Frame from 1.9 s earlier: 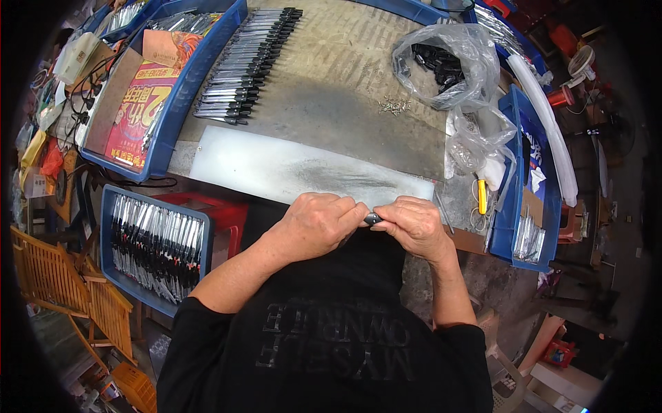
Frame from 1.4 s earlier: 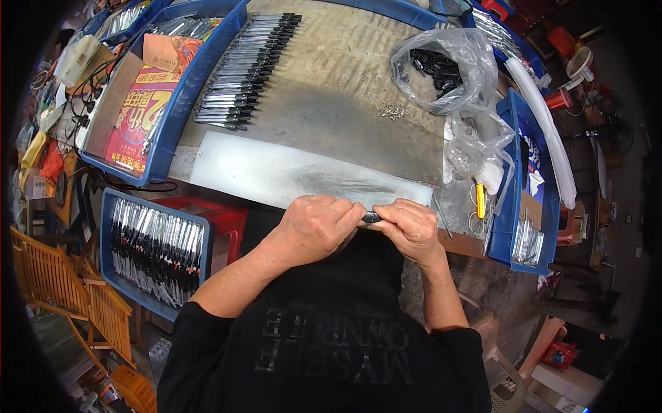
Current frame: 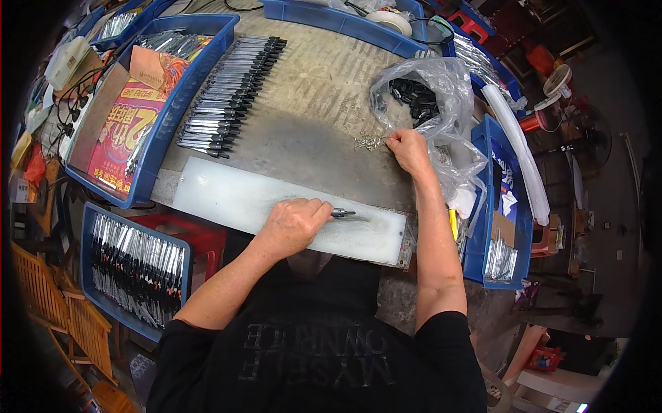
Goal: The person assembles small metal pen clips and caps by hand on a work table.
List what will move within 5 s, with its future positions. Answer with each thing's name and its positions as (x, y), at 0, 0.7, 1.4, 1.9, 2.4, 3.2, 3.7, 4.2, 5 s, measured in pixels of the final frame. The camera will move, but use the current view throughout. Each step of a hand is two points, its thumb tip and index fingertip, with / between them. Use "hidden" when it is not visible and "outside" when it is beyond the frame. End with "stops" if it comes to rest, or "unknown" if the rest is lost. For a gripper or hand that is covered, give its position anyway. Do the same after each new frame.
right hand: (390, 138)/(392, 140) (394, 143)/(395, 146) (346, 208)/(346, 206) (349, 210)/(349, 207) (348, 213)/(347, 207) (365, 181)/(366, 178) (389, 137)/(390, 134) (390, 134)/(391, 134) (357, 205)/(359, 203)

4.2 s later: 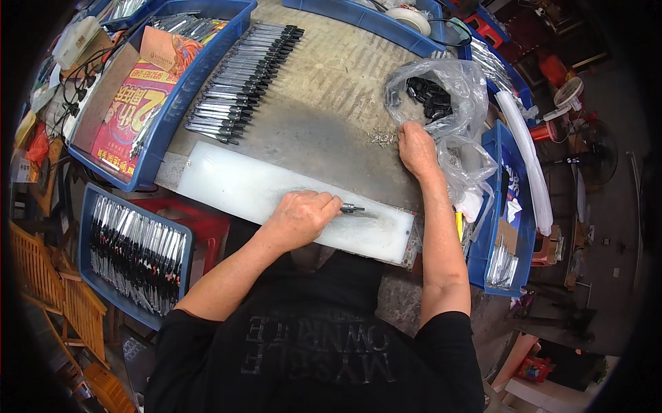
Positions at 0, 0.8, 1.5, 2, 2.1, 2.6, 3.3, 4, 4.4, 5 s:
metal pen-like piece with black cap: (342, 209) (345, 206) (347, 207) (345, 207) (346, 207) (345, 207) (270, 136) (240, 94) (241, 96) hidden
left hand: (338, 212)/(333, 205) (337, 210)/(332, 204) (333, 210)/(334, 205) (334, 208)/(333, 204) (335, 208)/(333, 204) (338, 211)/(336, 206) (267, 146)/(265, 131) (235, 99)/(244, 92) (236, 101)/(247, 91) (157, 98)/(153, 91)
right hand: (402, 132)/(404, 131) (366, 201)/(369, 199) (358, 207)/(364, 206) (362, 209)/(369, 204) (362, 208)/(368, 202) (353, 207)/(353, 203) stops

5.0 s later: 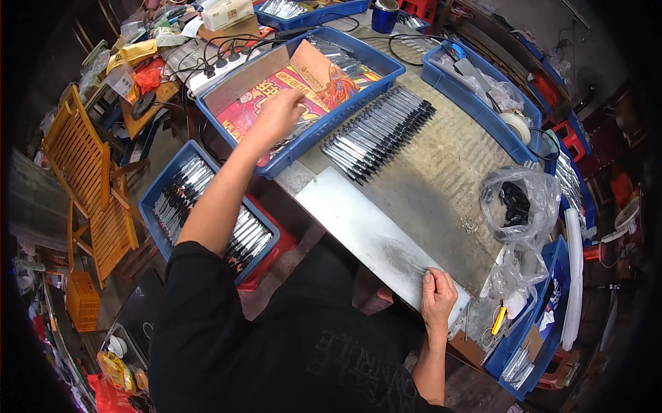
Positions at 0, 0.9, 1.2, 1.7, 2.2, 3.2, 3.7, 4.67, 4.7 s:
shiny silver metal shaft: hidden (347, 119) (404, 223) (406, 296) (394, 277) (418, 283) (414, 278) (413, 286) (413, 286)
thin pointed metal shaft: hidden hidden (468, 320) (468, 320) (464, 317) (416, 306) (416, 293) stops
left hand: (304, 109)/(303, 102) (335, 130)/(328, 134) (389, 231)/(388, 230) (402, 300)/(402, 301) (393, 287)/(395, 283) (422, 287)/(422, 290) (417, 278)/(418, 284) (419, 287)/(420, 289) (419, 287)/(419, 289)
right hand: (428, 272)/(430, 270) (430, 273)/(432, 270) (431, 272)/(431, 267) (423, 288)/(416, 289) (465, 318)/(469, 321) (423, 301)/(411, 304) (413, 300)/(416, 301) (413, 298)/(411, 297) (413, 298)/(411, 296)

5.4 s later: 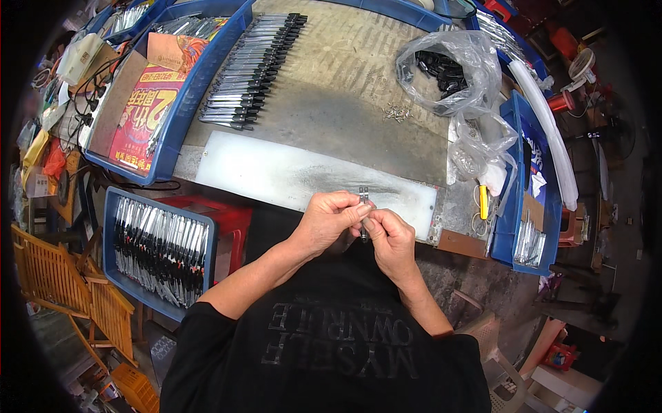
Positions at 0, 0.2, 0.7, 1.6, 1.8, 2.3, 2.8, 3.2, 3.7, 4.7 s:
shiny silver metal shaft: (362, 209) (362, 209) (361, 206) (372, 220) (377, 205) (365, 176) (361, 178) (363, 179) (365, 187) (367, 209)
black plastic cap: hidden hidden hidden hidden hidden hidden hidden (430, 73) (403, 170) (380, 209)
left hand: (367, 204)/(372, 211) (368, 205)/(371, 211) (367, 202)/(370, 209) (371, 232)/(363, 229) (374, 215)/(372, 206) (366, 177)/(359, 177) (361, 179)/(354, 178) (363, 180)/(359, 176) (367, 191)/(360, 184) (363, 212)/(361, 204)
right hand: (367, 217)/(368, 216) (367, 216)/(367, 217) (367, 215)/(367, 214) (376, 216)/(382, 218) (382, 199)/(387, 204) (387, 161)/(390, 168) (419, 74)/(425, 66) (433, 77)/(435, 73) (409, 168)/(399, 162) (389, 204)/(379, 201)

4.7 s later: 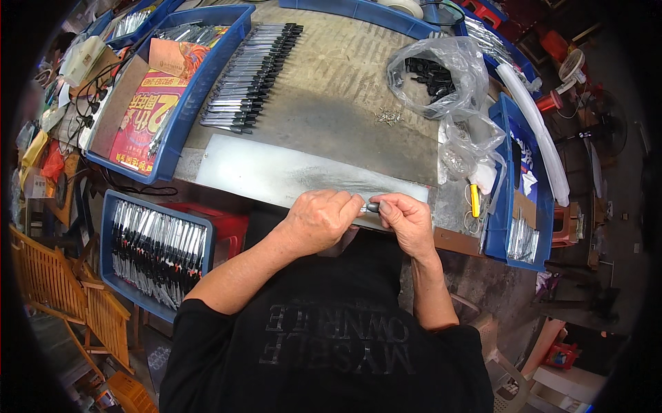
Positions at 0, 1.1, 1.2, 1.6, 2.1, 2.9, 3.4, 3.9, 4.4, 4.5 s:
shiny silver metal shaft: (361, 208) (361, 215) (361, 216) (360, 216) (361, 215) (362, 213) (365, 209) (356, 184) stops
black plastic cap: (373, 208) (373, 215) (373, 216) (371, 216) (373, 215) (374, 213) (377, 209) (369, 183) stops
left hand: (358, 211)/(355, 202) (358, 216)/(358, 207) (357, 216)/(353, 213) (360, 220)/(359, 208) (360, 219)/(359, 208) (361, 217)/(359, 208) (363, 212)/(362, 203) (359, 188)/(352, 182) stops
right hand: (382, 202)/(372, 200) (372, 222)/(374, 205) (373, 224)/(375, 207) (373, 222)/(377, 210) (377, 222)/(378, 208) (377, 218)/(380, 204) (377, 217)/(381, 197) (413, 173)/(414, 166) (411, 122)/(413, 118) (409, 118)/(409, 116)

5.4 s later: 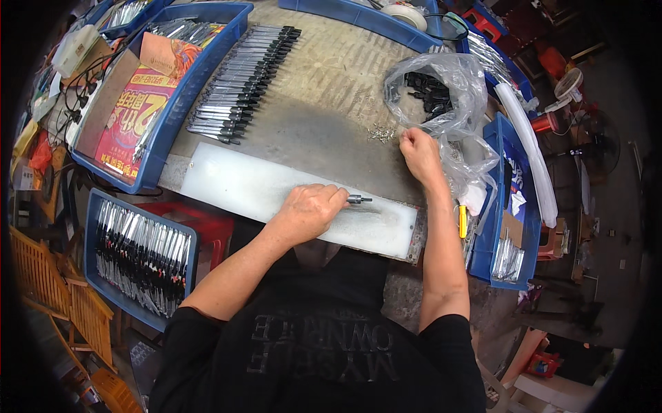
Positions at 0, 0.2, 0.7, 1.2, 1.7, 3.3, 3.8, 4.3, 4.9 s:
right hand: (404, 138)/(406, 138) (377, 174)/(376, 176) (362, 195)/(362, 192) (367, 199)/(366, 194) (366, 200)/(366, 192) (399, 139)/(399, 137) (404, 149)/(407, 147) (402, 155)/(405, 153) (404, 158)/(406, 156)

